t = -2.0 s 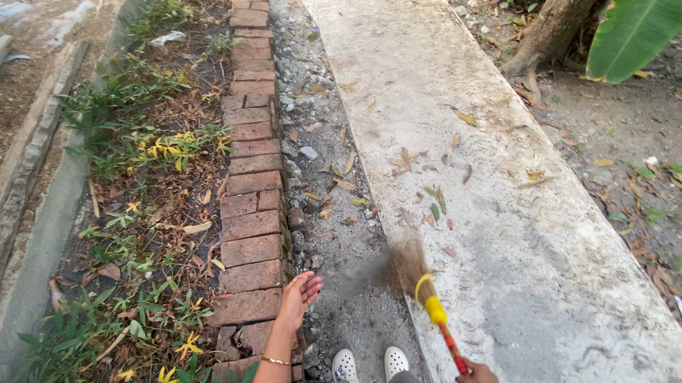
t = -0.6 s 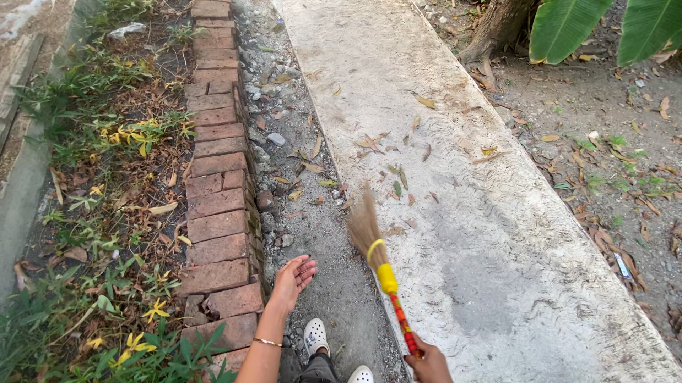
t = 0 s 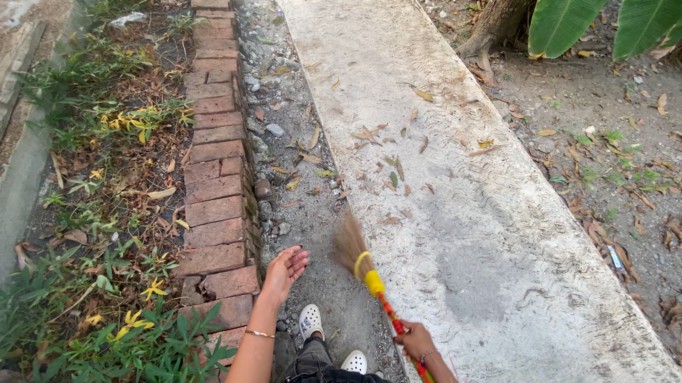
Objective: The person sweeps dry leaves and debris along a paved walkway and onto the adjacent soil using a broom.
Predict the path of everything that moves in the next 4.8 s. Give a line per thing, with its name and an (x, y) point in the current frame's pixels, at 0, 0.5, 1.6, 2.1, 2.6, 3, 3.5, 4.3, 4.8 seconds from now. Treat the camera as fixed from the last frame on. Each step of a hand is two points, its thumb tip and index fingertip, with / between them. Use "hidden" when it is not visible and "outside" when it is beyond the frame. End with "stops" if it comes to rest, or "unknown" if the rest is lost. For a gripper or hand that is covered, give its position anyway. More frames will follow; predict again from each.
straw broom with red and yellow handle: (375, 284) (423, 251) (333, 200) (318, 186) (316, 138) (327, 129) (304, 98) (310, 122) (357, 153)
left hand: (290, 250)/(299, 247) (286, 260)/(295, 257) (244, 226)/(248, 221) (223, 191)/(227, 188) (232, 169)/(236, 168) (233, 146)/(236, 145) (248, 124)/(251, 124) (249, 133)/(253, 132) (244, 166)/(249, 165)
right hand: (392, 340)/(394, 319) (424, 313)/(427, 309) (347, 242)/(346, 239) (329, 209)/(329, 207) (320, 170)/(326, 162) (335, 151)/(337, 148) (316, 126)/(316, 122) (320, 149)/(320, 145) (351, 198)/(362, 187)

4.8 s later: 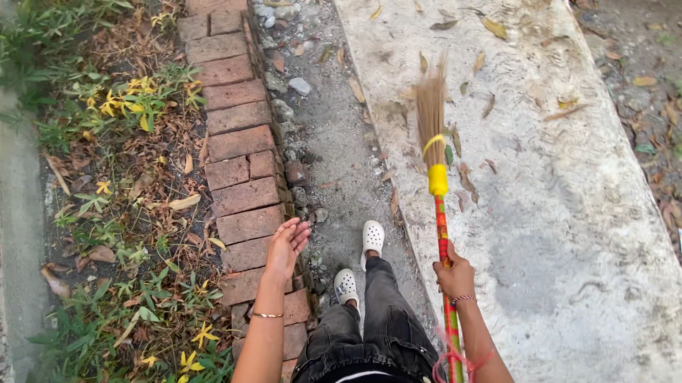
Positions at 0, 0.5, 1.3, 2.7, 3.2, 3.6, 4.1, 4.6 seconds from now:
straw broom with red and yellow handle: (439, 194) (377, 256) (435, 285) (467, 309) (472, 361) (492, 325) (501, 340) (478, 316)
scattered dry leaves: (454, 138) (454, 138) (454, 138) (454, 138) (454, 138) (512, 200) (425, 118) (425, 118)
left hand: (293, 225)/(298, 219) (301, 233)/(308, 227) (361, 273)/(367, 267) (397, 315)/(404, 309) (432, 311)/(439, 306) (426, 312)/(433, 306) (428, 301)/(434, 295) (420, 294)/(426, 287)
right hand: (434, 264)/(444, 242) (392, 304)/(390, 287) (439, 344)/(443, 322) (466, 363)/(470, 343) outside outside/(507, 378) outside/(520, 380) outside/(492, 362)

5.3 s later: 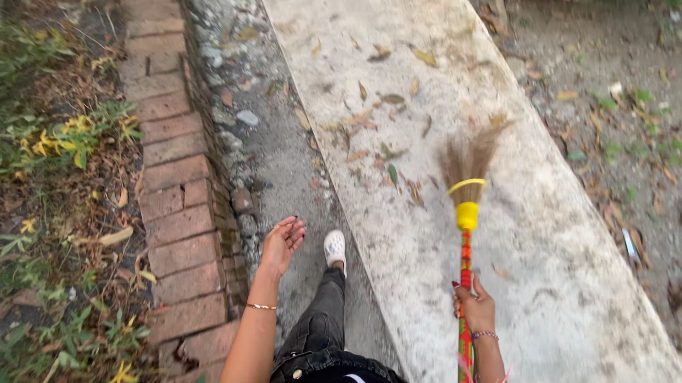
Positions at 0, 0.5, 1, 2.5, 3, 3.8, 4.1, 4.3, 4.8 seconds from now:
straw broom with red and yellow handle: (467, 226) (355, 102) outside outside outside outside outside outside outside
left hand: (287, 224)/(293, 217) (285, 82)/(290, 79) outside outside outside outside outside outside outside
right hand: (456, 287)/(468, 276) (386, 151)/(382, 145) outside outside outside outside outside outside outside

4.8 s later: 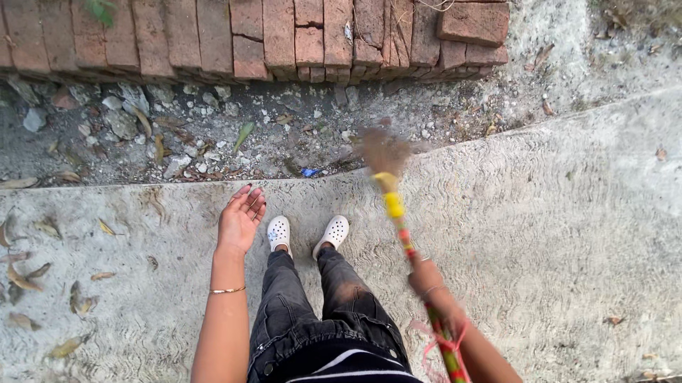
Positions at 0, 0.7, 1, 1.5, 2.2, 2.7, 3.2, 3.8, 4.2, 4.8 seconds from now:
straw broom with red and yellow handle: (397, 218) (399, 209) (265, 240) (266, 232) (135, 263) (145, 225) (69, 222) (79, 222) (105, 237) (5, 288)
left hand: (243, 195)/(247, 188) (173, 243)/(176, 233) (144, 272)/(146, 262) (95, 317)/(99, 306) (59, 354)/(63, 342) (38, 351)/(43, 340) outside outside outside outside
right hand: (414, 273)/(414, 257) (391, 255)/(400, 248) (288, 278)/(295, 266) (282, 280)/(288, 264) (192, 303)/(184, 275) (189, 252)/(190, 229) (116, 236)/(116, 219) (120, 241)/(119, 225) (129, 300)/(141, 269) (43, 351)/(61, 312)

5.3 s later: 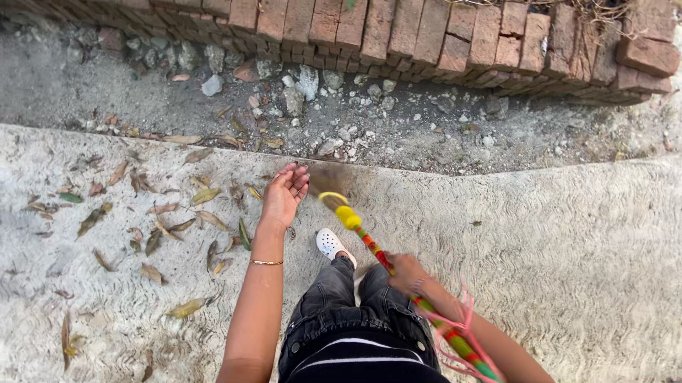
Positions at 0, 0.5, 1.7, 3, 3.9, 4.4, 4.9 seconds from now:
straw broom with red and yellow handle: (357, 228) (407, 267) (472, 317) (360, 223) (284, 180) (270, 115) (195, 101)
left hand: (287, 174)/(292, 166) (383, 206)/(389, 199) (359, 246)/(367, 239) (176, 204)/(183, 196) (181, 174)/(184, 166) (158, 176)/(160, 168) (76, 143)/(81, 136)
right hand: (393, 277)/(391, 262) (419, 343)/(420, 313) (446, 355)/(448, 353) (356, 263)/(363, 257) (307, 206)/(312, 202) (302, 152)/(299, 137) (243, 131)/(244, 116)

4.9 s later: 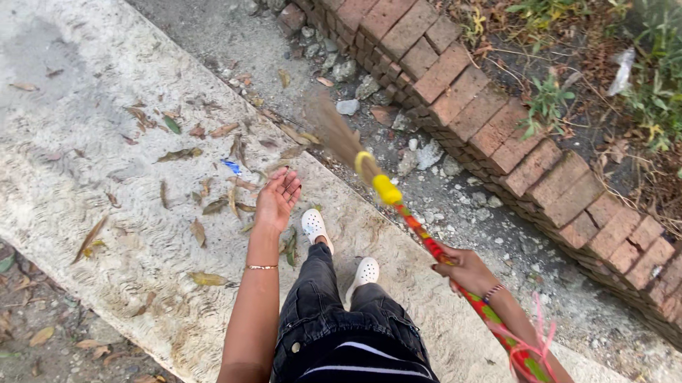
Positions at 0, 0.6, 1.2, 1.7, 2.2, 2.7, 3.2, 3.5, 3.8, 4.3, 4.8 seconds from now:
straw broom with red and yellow handle: (396, 204) (292, 161) (352, 165) (331, 71) (284, 85) (324, 28) (309, 8) (311, 44) (249, 29) (242, 16) outside
left hand: (280, 179)/(285, 171) (231, 159)/(235, 152) (230, 147)/(235, 140) (213, 125)/(215, 119) (215, 110)/(216, 104) (208, 127)/(208, 122) (202, 120)/(203, 114) (191, 142)/(193, 136) (186, 120)/(187, 114) (117, 86)/(120, 80) (68, 60)/(73, 56)
right hand: (433, 271)/(430, 244) (319, 208)/(321, 184) (358, 194)/(363, 193) (365, 117)/(361, 102) (339, 113)/(331, 99) (348, 35)/(356, 36) (354, 17)/(355, 14) (341, 40)/(350, 37) (289, 25)/(293, 22) (268, 13)/(276, 14) outside

